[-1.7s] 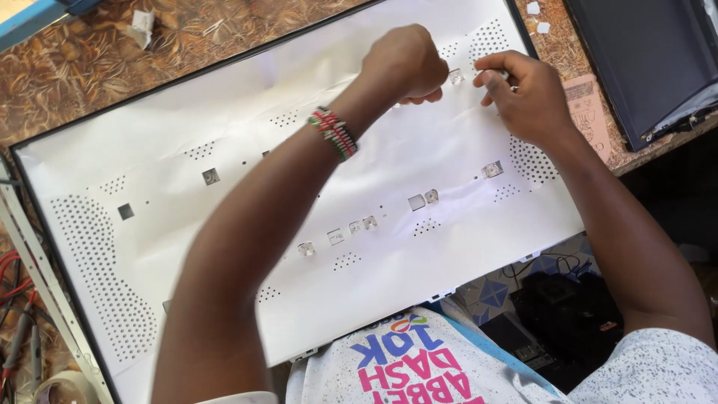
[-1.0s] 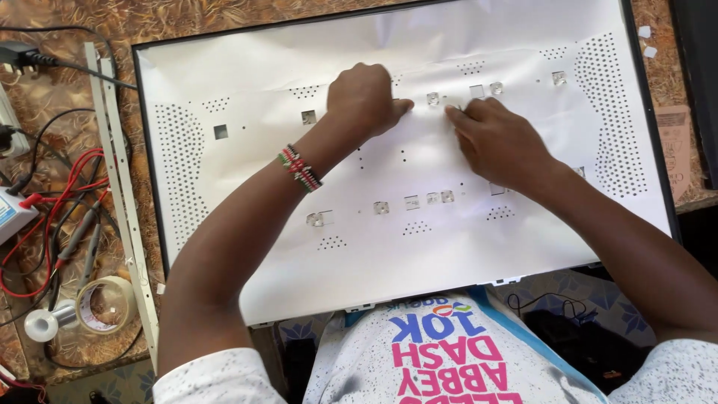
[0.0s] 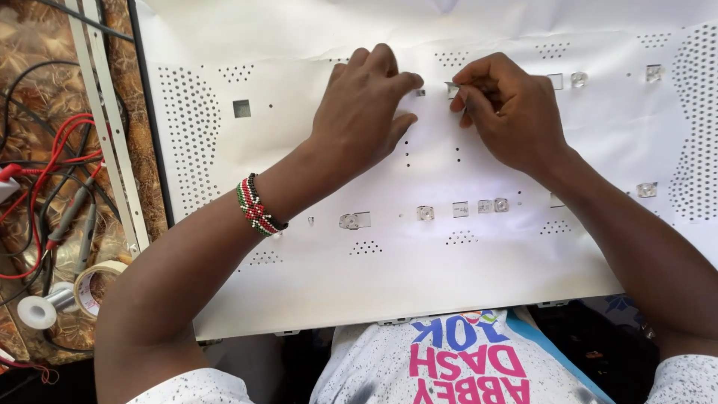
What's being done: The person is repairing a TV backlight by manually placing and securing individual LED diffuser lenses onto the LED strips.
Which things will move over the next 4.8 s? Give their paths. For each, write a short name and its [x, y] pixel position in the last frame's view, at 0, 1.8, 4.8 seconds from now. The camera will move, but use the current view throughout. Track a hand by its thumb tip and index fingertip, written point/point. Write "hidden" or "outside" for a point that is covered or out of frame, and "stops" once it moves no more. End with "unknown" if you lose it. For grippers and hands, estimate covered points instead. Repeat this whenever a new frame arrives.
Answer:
small metal blade: [452, 85] hidden [417, 84]
left hand: [412, 120]/[416, 85] [372, 132]/[389, 140] [398, 132]/[387, 123]
right hand: [467, 90]/[461, 86] [431, 90]/[422, 99] [442, 79]/[428, 87]

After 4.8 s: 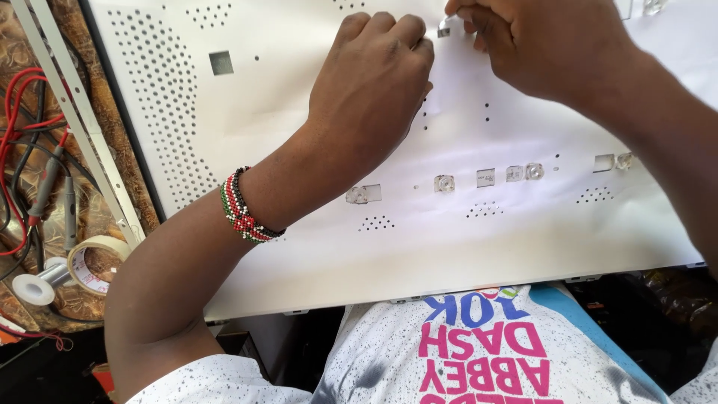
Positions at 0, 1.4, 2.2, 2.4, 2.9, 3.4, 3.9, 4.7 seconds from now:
small metal blade: [447, 19] [444, 22] [447, 22] [467, 1] [456, 14] [456, 16] [467, 15] [464, 16]
left hand: [421, 84]/[407, 73] [395, 73]/[403, 83] [402, 70]/[402, 83] [429, 76]/[416, 59] [451, 42]/[436, 16] [451, 47]/[438, 18] [445, 15]/[444, 23] [445, 18]/[444, 21]
right hand: [480, 11]/[460, 23] [479, 17]/[466, 30] [484, 15]/[472, 27] [474, 6]/[469, 7] [482, 2]/[463, 10] [482, 5]/[468, 15] [487, 11]/[477, 17] [488, 14]/[475, 20]

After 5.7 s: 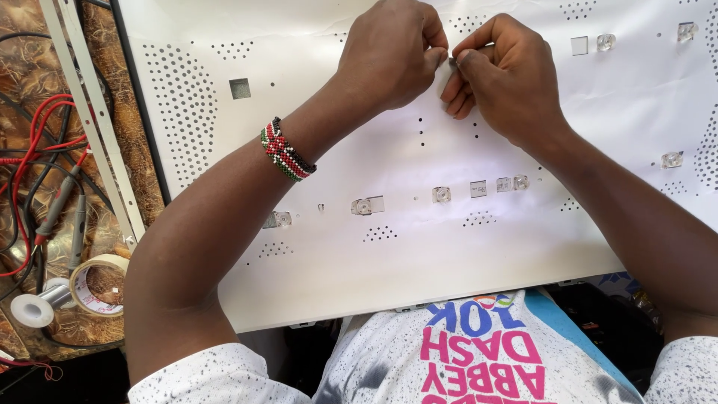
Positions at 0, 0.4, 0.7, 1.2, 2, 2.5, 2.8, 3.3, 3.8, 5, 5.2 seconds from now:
small metal blade: [452, 62] [454, 56] [440, 64] [434, 64] [432, 66] [431, 66] [434, 67] hidden hidden hidden hidden
left hand: [436, 49]/[435, 60] [432, 50]/[438, 55] [425, 59]/[437, 58] [418, 74]/[429, 57] [415, 75]/[423, 62] [419, 74]/[426, 61] [419, 76]/[427, 61] [419, 73]/[426, 61] [422, 56]/[436, 63] [439, 52]/[434, 57] [436, 53]/[435, 58]
right hand: [471, 60]/[460, 60] [466, 54]/[463, 54] [460, 62]/[449, 58] [449, 56]/[443, 62] [448, 57]/[441, 61] [452, 60]/[444, 62] [457, 63]/[446, 60] [479, 77]/[448, 60] [464, 62]/[451, 55] [470, 77]/[448, 64] [472, 75]/[448, 63]

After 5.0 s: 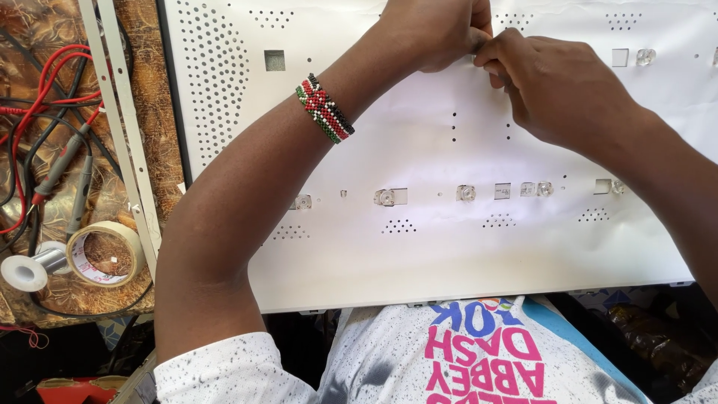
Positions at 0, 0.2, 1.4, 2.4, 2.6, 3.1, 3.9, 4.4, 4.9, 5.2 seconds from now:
small white square of reflector sheet: hidden hidden hidden [481, 52] [488, 48] [470, 35] [137, 175] [144, 163] stops
left hand: [481, 47]/[475, 52] [478, 49]/[476, 53] [485, 43]/[477, 56] [489, 38]/[475, 53] [490, 29]/[470, 48] [464, 15]/[451, 34] [122, 162]/[110, 164] [376, 101]/[364, 100] [458, 73]/[462, 107] [467, 56]/[468, 96]
right hand: [511, 76]/[492, 61] [513, 75]/[491, 59] [522, 70]/[493, 59] [522, 50]/[513, 57] [529, 49]/[518, 53] [522, 83]/[495, 67] [528, 89]/[492, 70] [523, 87]/[498, 68] [534, 80]/[499, 67] [541, 70]/[500, 64]

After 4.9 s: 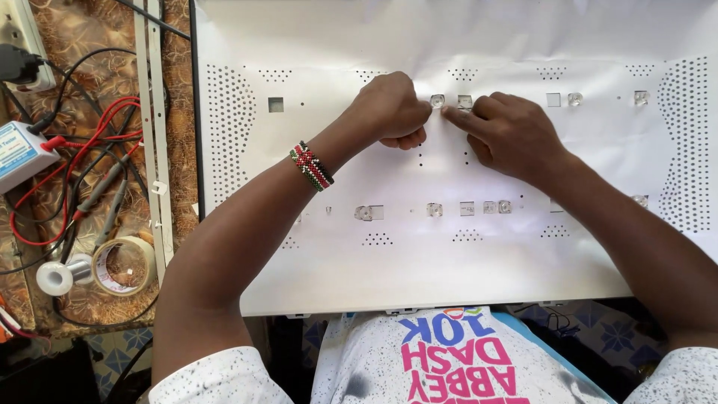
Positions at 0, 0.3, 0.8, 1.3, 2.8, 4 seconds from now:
left hand: [410, 116]/[413, 140] [414, 103]/[419, 133] [429, 88]/[418, 119] [432, 76]/[402, 89] [428, 111]/[426, 83] [427, 108]/[393, 49]
right hand: [479, 122]/[448, 112] [484, 114]/[448, 110] [477, 111]/[451, 99] [462, 116]/[450, 102] [476, 113]/[461, 97] [507, 77]/[496, 49]

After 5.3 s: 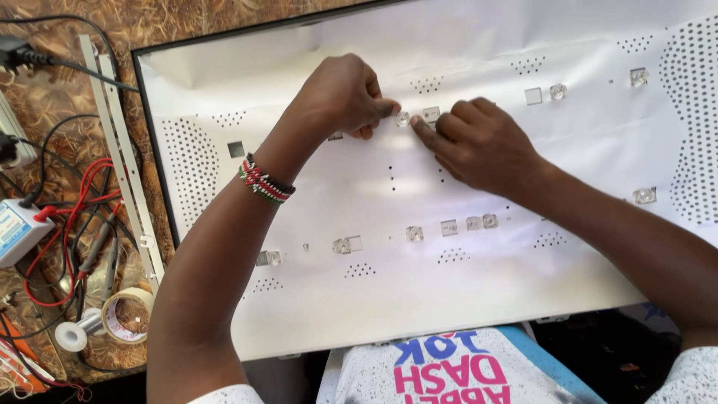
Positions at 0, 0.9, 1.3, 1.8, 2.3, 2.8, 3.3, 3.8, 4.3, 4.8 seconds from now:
small metal blade: hidden [416, 104] [413, 89] [410, 70] [424, 106] [417, 122] [331, 130] [321, 129] [325, 131] [319, 130]
left hand: [397, 110]/[377, 124] [398, 109]/[375, 117] [391, 108]/[371, 124] [377, 116]/[367, 130] [385, 141]/[374, 143] [350, 136]/[340, 117] [320, 140]/[309, 133] [316, 140]/[311, 119] stops
right hand: [429, 135]/[415, 123] [438, 116]/[413, 115] [447, 107]/[416, 107] [407, 107]/[411, 97] [410, 131]/[415, 120] [417, 146]/[406, 131] [343, 130]/[340, 131] [334, 120]/[320, 117] [340, 122]/[330, 129] [329, 124]/[318, 128]

